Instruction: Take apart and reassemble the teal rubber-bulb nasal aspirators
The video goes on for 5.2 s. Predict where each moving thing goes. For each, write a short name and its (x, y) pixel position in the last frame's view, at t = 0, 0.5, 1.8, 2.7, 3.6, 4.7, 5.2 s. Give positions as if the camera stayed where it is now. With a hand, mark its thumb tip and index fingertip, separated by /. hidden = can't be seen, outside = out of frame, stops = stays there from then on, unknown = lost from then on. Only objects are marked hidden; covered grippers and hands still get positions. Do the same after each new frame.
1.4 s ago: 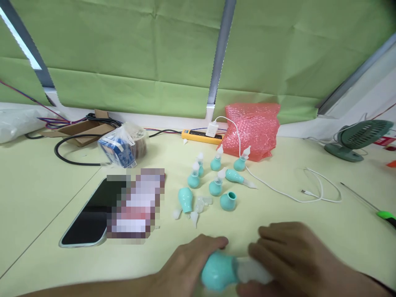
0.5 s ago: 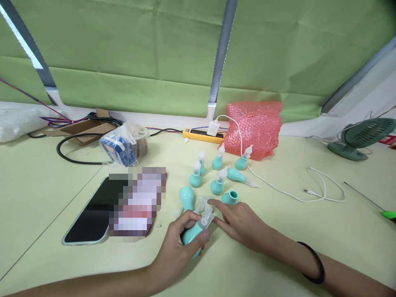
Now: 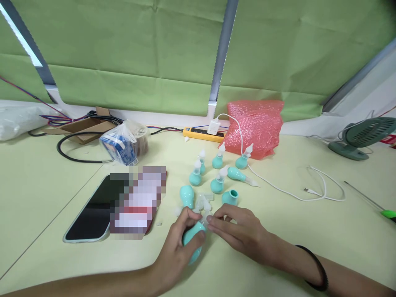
teal aspirator bulb: (194, 237) (196, 237) (193, 235) (198, 241) (213, 280) (202, 223) (209, 217)
clear plastic aspirator collar: (205, 221) (205, 217) (205, 215) (214, 226) (258, 227) (218, 205) (218, 205)
clear plastic aspirator collar: (221, 177) (221, 177) (221, 177) (221, 177) (221, 177) (221, 177) (226, 171)
white aspirator nozzle tip: (224, 171) (224, 171) (224, 171) (224, 171) (224, 171) hidden (232, 166)
left hand: (206, 230)/(200, 227) (204, 232)/(203, 232) (202, 228)/(201, 226) (212, 242)/(213, 230) outside/(232, 288) (202, 230)/(212, 226) (203, 241)/(216, 231)
right hand: (214, 227)/(206, 224) (217, 223)/(211, 226) (217, 225)/(207, 223) (216, 229)/(213, 221) (232, 221)/(257, 238) (223, 190)/(219, 173) (224, 188)/(222, 165)

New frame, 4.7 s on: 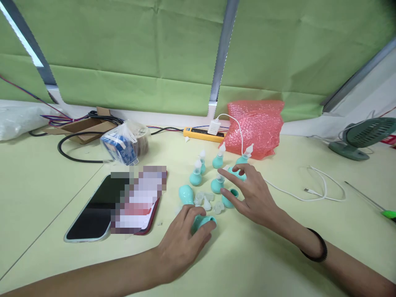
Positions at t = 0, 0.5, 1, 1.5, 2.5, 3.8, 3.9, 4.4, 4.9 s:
teal aspirator bulb: (203, 223) (210, 217) (228, 223) stops
teal aspirator bulb: (217, 186) (221, 179) (230, 243) (236, 256) (225, 234) (229, 236) (229, 236) stops
clear plastic aspirator collar: (221, 177) (227, 171) (218, 240) (220, 249) (209, 224) (211, 220) stops
white aspirator nozzle tip: hidden (233, 166) (203, 236) (203, 240) hidden hidden hidden hidden hidden
left hand: (202, 230)/(212, 226) (203, 240)/(216, 231) (206, 240)/(200, 237) (203, 217)/(196, 252) (209, 232)/(208, 225) (211, 228)/(211, 234) (211, 228)/(211, 232) (206, 228)/(208, 231) (212, 225)/(215, 225)
right hand: (224, 190)/(220, 173) (224, 188)/(223, 165) (232, 260)/(206, 262) (227, 264)/(208, 266) (217, 231)/(210, 231) (214, 231)/(214, 224) (215, 232)/(213, 223) (217, 235)/(212, 220) (216, 231)/(211, 226)

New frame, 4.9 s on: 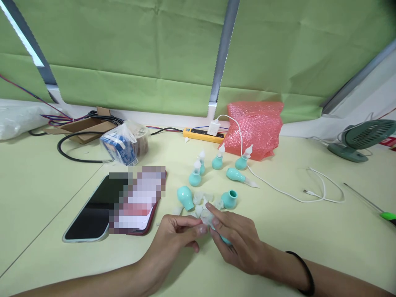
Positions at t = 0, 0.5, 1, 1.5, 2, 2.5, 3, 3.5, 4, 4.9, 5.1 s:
teal aspirator bulb: (225, 238) (227, 236) (227, 237) (226, 237) (227, 234) (226, 233) (227, 235) (237, 232) (232, 263) (224, 258) (224, 265)
clear plastic aspirator collar: (209, 219) (211, 219) (211, 218) (209, 217) (210, 216) (209, 215) (208, 216) (221, 215) (210, 251) (201, 249) (199, 256)
left hand: (210, 226)/(214, 226) (209, 226)/(209, 228) (210, 226)/(210, 228) (207, 230)/(206, 233) (204, 228)/(206, 223) (210, 225)/(209, 230) (201, 223)/(198, 228) (192, 212)/(192, 216) (191, 210)/(188, 216) (214, 259)/(196, 260) (219, 266)/(193, 269)
right hand: (215, 232)/(209, 227) (217, 228)/(214, 222) (218, 230)/(218, 220) (216, 231)/(214, 222) (216, 229)/(215, 218) (216, 225)/(213, 222) (215, 228)/(211, 226) (227, 228)/(226, 223) (224, 261)/(215, 258) (211, 263)/(213, 260) (211, 267)/(216, 272)

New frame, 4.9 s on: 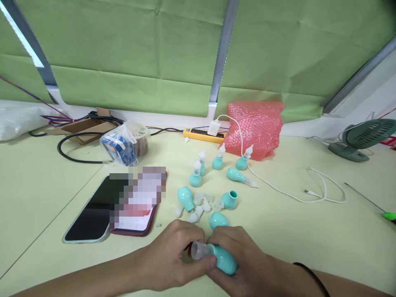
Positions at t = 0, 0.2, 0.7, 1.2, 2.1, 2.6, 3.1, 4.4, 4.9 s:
teal aspirator bulb: (224, 260) (224, 266) (217, 291) (235, 238) (225, 184) (225, 184) (221, 181) stops
teal aspirator bulb: (241, 163) (241, 163) (241, 163) (241, 163) (241, 163) (241, 163) (241, 163) (267, 162) (231, 231)
clear plastic aspirator collar: (201, 251) (199, 258) (201, 264) (201, 236) (203, 225) (203, 225) (203, 225) hidden hidden
clear plastic aspirator collar: (246, 156) (246, 156) (246, 156) (246, 156) (246, 156) (246, 156) (246, 156) (286, 150) (218, 233)
white aspirator nozzle tip: (249, 150) (249, 150) (249, 150) (249, 150) (249, 150) (249, 150) (249, 150) (296, 142) (205, 228)
left hand: (214, 260)/(197, 262) (219, 267)/(193, 271) (211, 244)/(188, 274) (204, 242)/(202, 235) (194, 229)/(197, 227) (194, 228)/(197, 227) (193, 229)/(197, 229) (201, 241)/(205, 231) (205, 232)/(202, 237)
right hand: (212, 264)/(213, 261) (211, 269)/(217, 273) outside/(214, 295) (228, 254)/(218, 229) (228, 183)/(222, 174) (231, 180)/(230, 184) (233, 176)/(229, 168) (254, 167)/(272, 147) (230, 244)/(218, 252)

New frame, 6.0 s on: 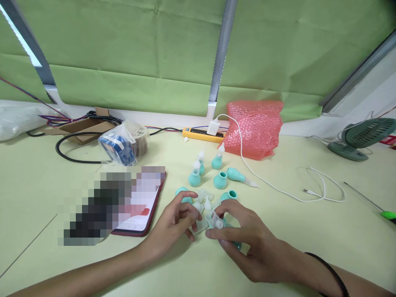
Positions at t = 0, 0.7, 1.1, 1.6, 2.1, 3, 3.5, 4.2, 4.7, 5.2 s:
teal aspirator bulb: (232, 234) (229, 244) (227, 242) (226, 243) (233, 237) (237, 223) (230, 238) (234, 278) (253, 250) (260, 194)
clear plastic aspirator collar: (217, 220) (210, 229) (208, 230) (206, 231) (208, 220) (213, 204) (203, 232) (203, 283) (212, 260) (204, 235)
left hand: (200, 212)/(199, 199) (194, 233)/(209, 226) (195, 231)/(204, 229) (196, 234)/(203, 227) (190, 224)/(195, 237) (193, 225)/(203, 222) (199, 231)/(199, 226) outside/(202, 293) (204, 270)/(209, 259) (188, 247)/(211, 236)
right hand: (227, 237)/(206, 235) (220, 232)/(217, 206) (219, 235)/(214, 212) (221, 240)/(212, 221) (224, 225)/(220, 216) (227, 211)/(223, 208) (218, 244)/(220, 229) outside/(218, 281) (247, 258)/(232, 238) (264, 192)/(275, 197)

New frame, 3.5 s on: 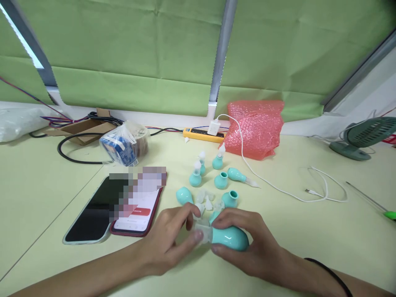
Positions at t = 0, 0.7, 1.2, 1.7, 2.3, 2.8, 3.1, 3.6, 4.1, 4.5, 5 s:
teal aspirator bulb: (231, 238) (235, 279) (254, 250) (261, 194) (233, 186) stops
teal aspirator bulb: (236, 174) (236, 174) (236, 174) (236, 174) (236, 174) (234, 173) (242, 157) (254, 160) (246, 209) (236, 224) (235, 227)
clear plastic aspirator collar: (204, 233) (204, 284) (213, 261) (205, 236) (205, 236) (205, 236) (205, 236) (205, 236) hidden hidden hidden
white aspirator nozzle tip: (254, 183) (254, 183) (254, 183) hidden hidden hidden hidden (243, 193) (211, 235) (207, 232) (205, 226)
left hand: (200, 231)/(200, 226) outside/(204, 293) (205, 270)/(210, 259) (189, 247)/(212, 236) (193, 252)/(212, 236) (193, 250)/(212, 235) (197, 252)/(215, 233) (204, 252)/(211, 235) (211, 264)/(209, 238) (208, 237)/(199, 248) (203, 232)/(193, 246)
right hand: (220, 244)/(221, 229) outside/(219, 281) (248, 259)/(233, 238) (265, 192)/(277, 197) (240, 181)/(241, 179) (241, 176)/(237, 181) (241, 172)/(237, 163) (244, 186)/(261, 162) (232, 218)/(235, 230) (222, 238)/(217, 224) (215, 234)/(216, 216)

